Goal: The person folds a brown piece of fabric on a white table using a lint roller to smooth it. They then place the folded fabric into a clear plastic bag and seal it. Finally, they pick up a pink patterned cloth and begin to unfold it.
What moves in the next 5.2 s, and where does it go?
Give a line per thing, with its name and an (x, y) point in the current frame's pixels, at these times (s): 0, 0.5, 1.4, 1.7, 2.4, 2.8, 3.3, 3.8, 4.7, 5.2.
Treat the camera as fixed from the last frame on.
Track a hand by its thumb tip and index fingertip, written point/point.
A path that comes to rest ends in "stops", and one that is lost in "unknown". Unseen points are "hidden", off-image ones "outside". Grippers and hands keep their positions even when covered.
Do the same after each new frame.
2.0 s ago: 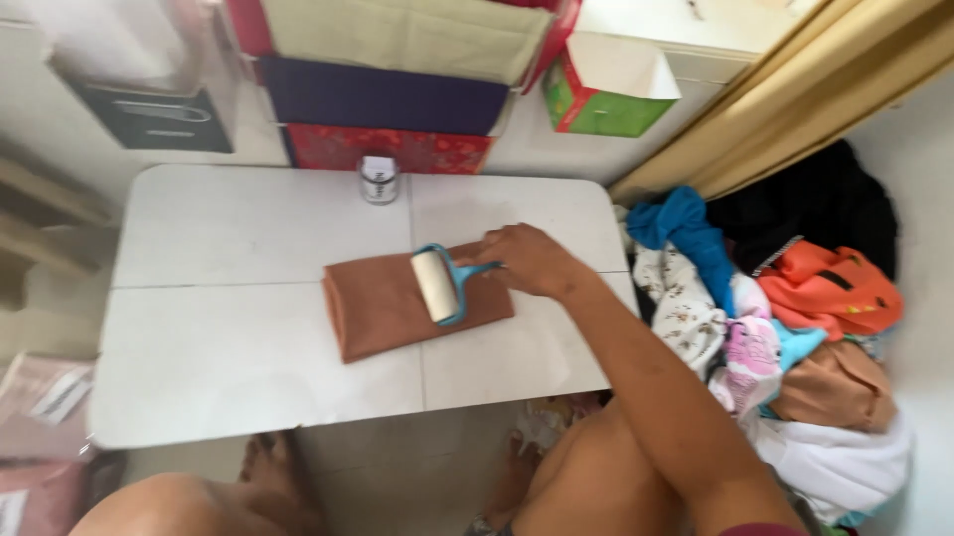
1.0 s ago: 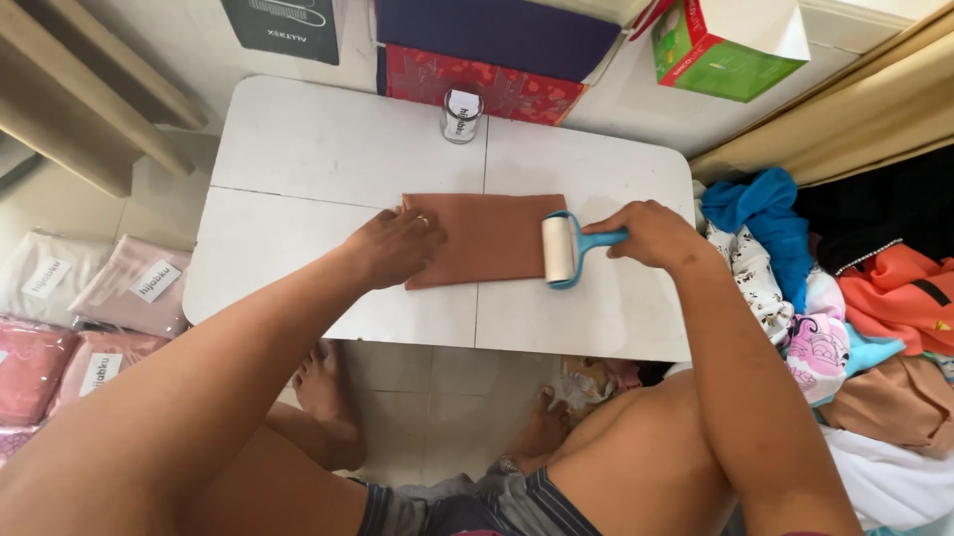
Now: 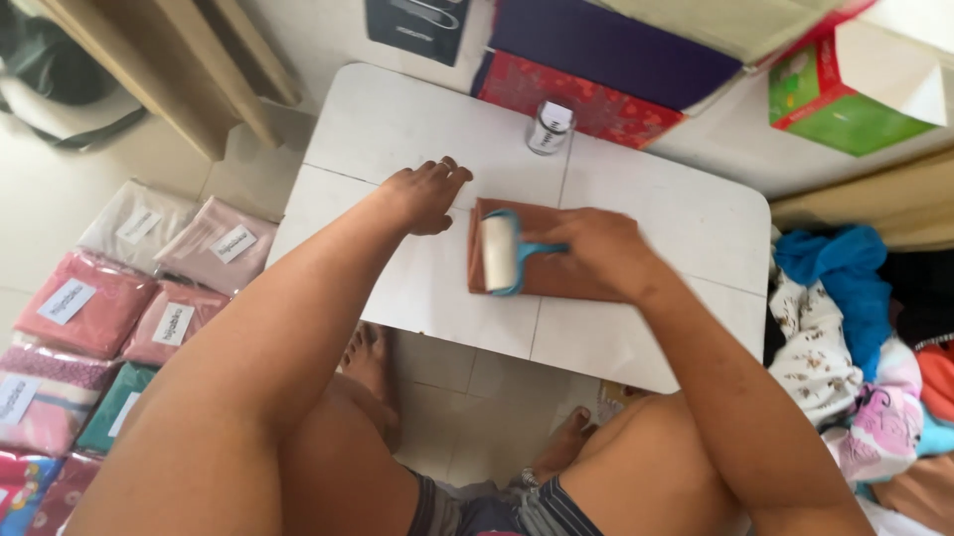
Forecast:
folded brown fabric: (552, 252) (552, 252) (552, 252) (552, 252) (552, 252) (570, 275) (536, 277) (522, 265) (539, 253) (539, 253)
blue lint roller: (514, 250) (499, 206) (875, 97) (875, 97) (875, 97) (875, 97) (875, 97) (875, 97) (860, 88) (701, 151)
left hand: (442, 222)/(461, 177) (444, 189)/(460, 160) (543, 239)/(529, 193) (552, 271)/(534, 215) (571, 304)/(559, 234) (627, 276)/(604, 231) (521, 211)/(529, 190) (527, 248)/(531, 221) (475, 190)/(472, 188) (505, 278)/(513, 221)
right hand: (550, 262)/(532, 243) (535, 209)/(513, 191) (915, 60)/outside (609, 240)/(641, 240) (636, 279)/(633, 291) (645, 270)/(642, 277) (535, 235)/(540, 225) (528, 262)/(544, 230) (862, 92)/(953, 52) (754, 203)/(754, 164)

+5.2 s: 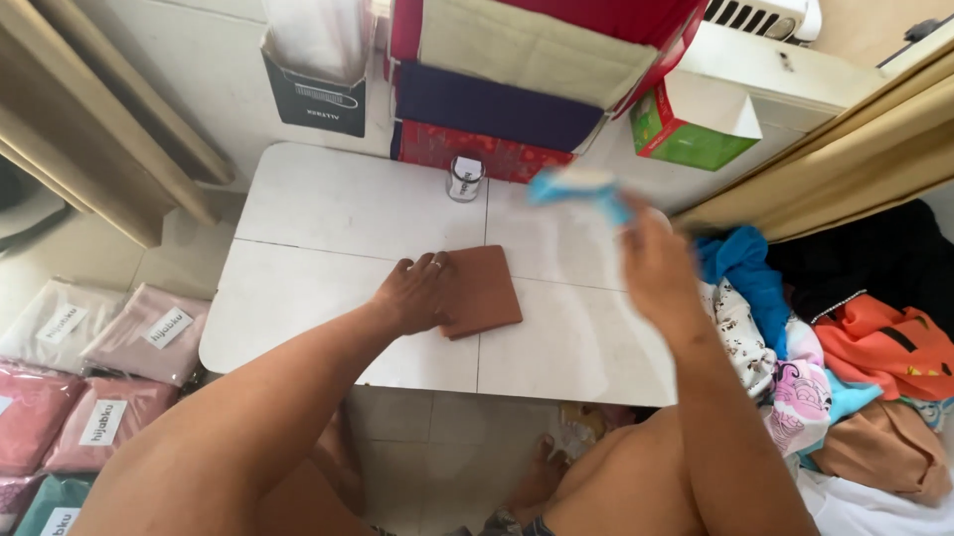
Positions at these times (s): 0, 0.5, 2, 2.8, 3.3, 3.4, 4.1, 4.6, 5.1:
folded brown fabric: (475, 290) (475, 290) (475, 290) (475, 290) (475, 290) (475, 290) (475, 290) (478, 297) (491, 258)
blue lint roller: (581, 191) (501, 255) (463, 300) (467, 266) (516, 261) (539, 260) (720, 127) (710, 141) (710, 141)
left hand: (445, 319)/(446, 267) (449, 325)/(438, 263) (389, 298)/(399, 246) (394, 296)/(398, 245) (398, 291)/(408, 243) (400, 279)/(414, 242) (447, 293)/(454, 249) (455, 296)/(459, 266) (460, 271)/(479, 238)
right hand: (625, 227)/(622, 197) (527, 269)/(523, 251) (511, 296)/(484, 283) (504, 254)/(477, 243) (555, 261)/(536, 244) (578, 259)/(557, 242) (741, 160)/(769, 138) (502, 278)/(502, 209) (508, 268)/(501, 250)

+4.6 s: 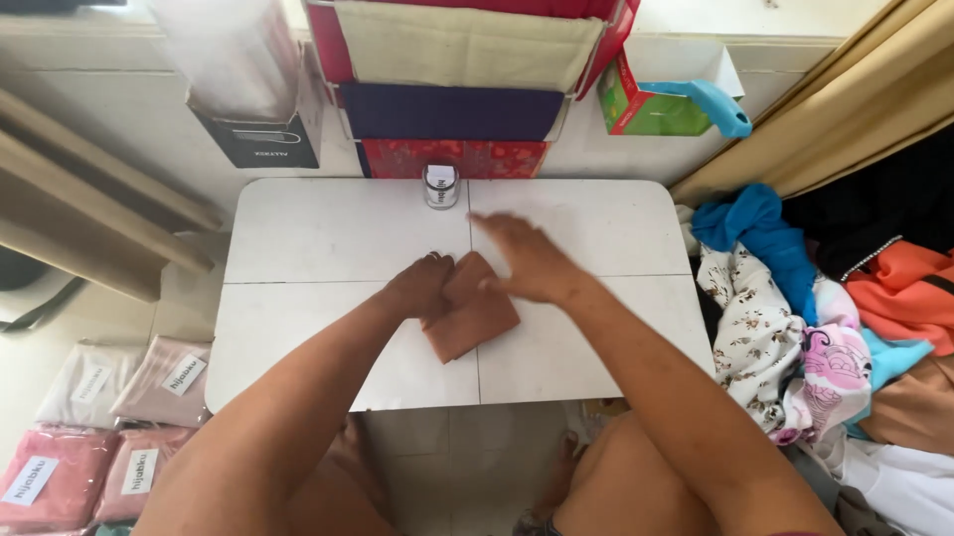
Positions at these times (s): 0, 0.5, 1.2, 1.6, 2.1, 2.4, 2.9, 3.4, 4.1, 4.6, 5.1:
folded brown fabric: (465, 307) (467, 267) (458, 292) (449, 298) stops
blue lint roller: (690, 98) (690, 98) (690, 98) (690, 98) (687, 94) (564, 140) (473, 254) (478, 283) (451, 312) (453, 309) (465, 268)
left hand: (444, 307)/(446, 275) (440, 283)/(455, 245) (440, 313)/(443, 279) (436, 322)/(432, 273) (449, 330)/(435, 284) (438, 330)/(426, 283) (443, 328)/(420, 276) (440, 327)/(420, 275) (431, 337)/(420, 274) (388, 304)/(414, 271) (383, 306)/(410, 268)
right hand: (482, 285)/(472, 213) (488, 273)/(479, 255) (486, 319)/(486, 311) (493, 267)/(504, 259) (710, 104)/(725, 81) (598, 185)/(626, 151) (499, 274)/(497, 249) (496, 290)/(492, 268) (493, 306)/(469, 301) (493, 301)/(469, 297) (504, 258)/(477, 249)

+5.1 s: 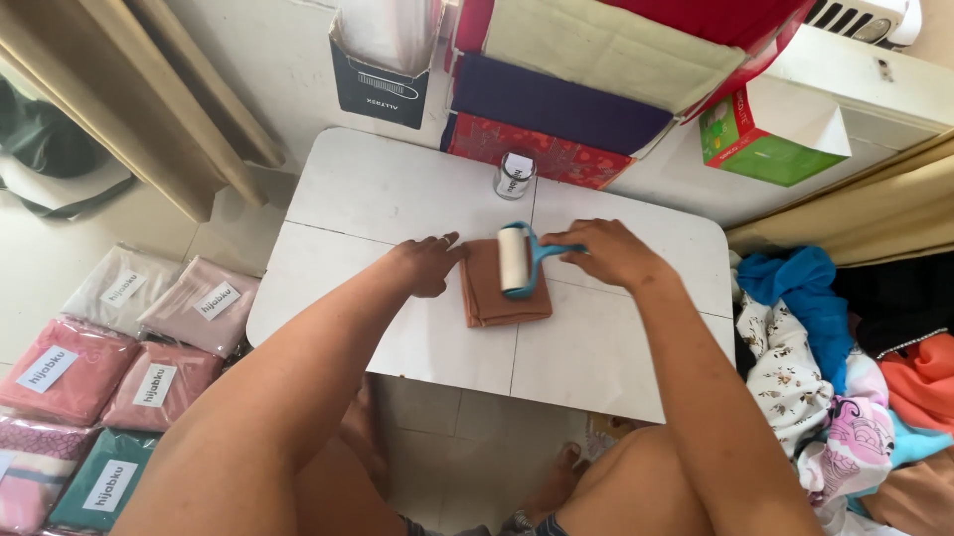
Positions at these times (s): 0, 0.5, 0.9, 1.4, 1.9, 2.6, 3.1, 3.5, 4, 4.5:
blue lint roller: (528, 258) (492, 263) (532, 270) (496, 269) (494, 267) (731, 173) (783, 122) (789, 143) stops
left hand: (431, 278)/(463, 247) (438, 257)/(456, 241) (440, 269)/(469, 259) (436, 252)/(462, 238) (444, 257)/(475, 244) (466, 306)/(476, 260) (485, 310)/(504, 285) (467, 113)/(454, 104) outside (385, 27)/outside
right hand: (567, 256)/(541, 242) (529, 259)/(500, 248) (569, 276)/(543, 258) (513, 294)/(510, 279) (506, 302)/(507, 300) (768, 218)/(767, 177) (768, 133)/(819, 97) (497, 325)/(489, 287) (458, 89)/(462, 45) (412, 14)/outside

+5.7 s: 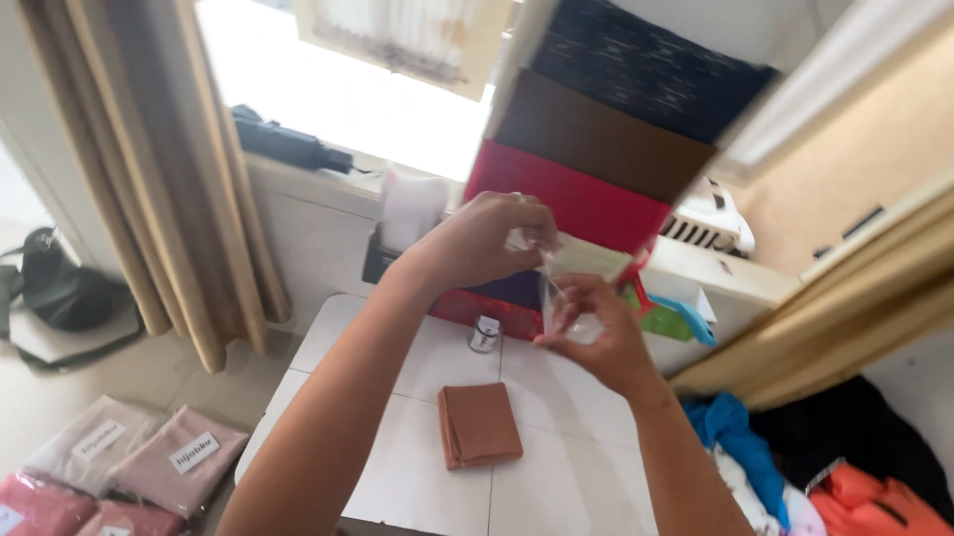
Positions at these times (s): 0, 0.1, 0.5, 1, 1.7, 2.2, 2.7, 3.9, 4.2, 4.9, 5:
clear plastic bag: (563, 286) (603, 295) (588, 319) (569, 356) (581, 381) (513, 388) (461, 397) (521, 391) (485, 392) (404, 394) (401, 395)
left hand: (541, 261)/(548, 247) (540, 270)/(549, 247) (507, 279)/(503, 265) (465, 338)/(454, 326) (538, 396)/(538, 390) (468, 411)/(451, 412) (398, 401)/(393, 373) (461, 401)/(441, 372) (428, 393)/(403, 356) (410, 419)/(401, 397) (409, 417)/(396, 394)
right hand: (534, 348)/(557, 283) (556, 366)/(573, 310) (586, 439)/(588, 320) (588, 384)/(581, 377) (571, 418)/(568, 409) (493, 427)/(489, 424) (493, 393)/(493, 394) (564, 408)/(563, 409) (526, 404)/(526, 406) (490, 401)/(508, 373) (486, 403)/(519, 372)

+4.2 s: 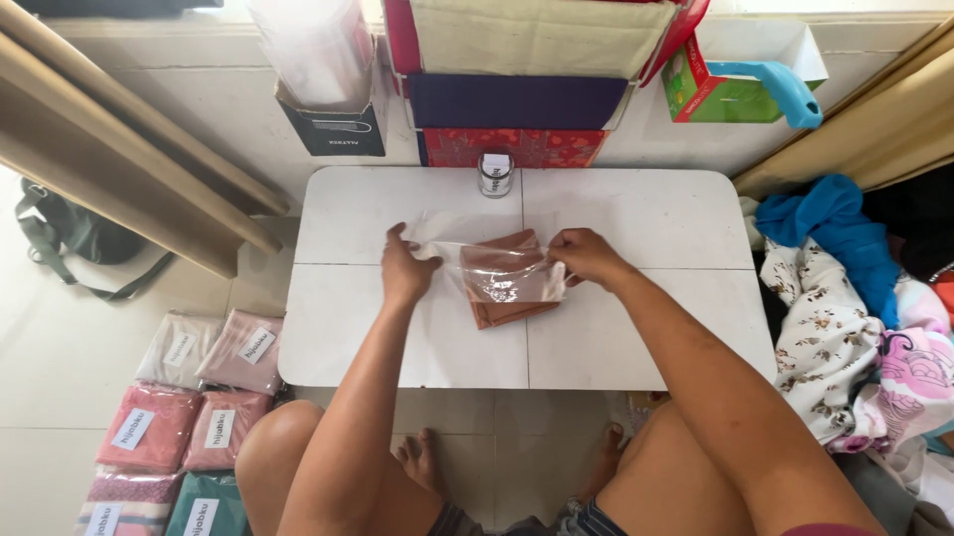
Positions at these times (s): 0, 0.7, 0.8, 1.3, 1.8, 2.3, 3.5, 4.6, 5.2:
folded brown fabric: (510, 278) (510, 278) (510, 278) (588, 249) (636, 338) (523, 257) (567, 301) (529, 290) (548, 278)
clear plastic bag: (484, 261) (395, 281) (394, 283) (455, 275) stops
left hand: (439, 262)/(402, 228) (425, 292)/(412, 271) (425, 290)/(406, 269) (480, 287)/(475, 258) (624, 340)/(607, 276) (527, 269)/(504, 243) (514, 285)/(528, 268) (527, 294)/(508, 260) (519, 266)/(516, 254)
right hand: (548, 253)/(552, 252) (507, 257)/(526, 218) (506, 257)/(542, 212) (583, 239)/(598, 216) (626, 322)/(608, 277) (646, 285)/(542, 258) (612, 270)/(620, 276) (559, 331)/(549, 270) (549, 305)/(572, 215)

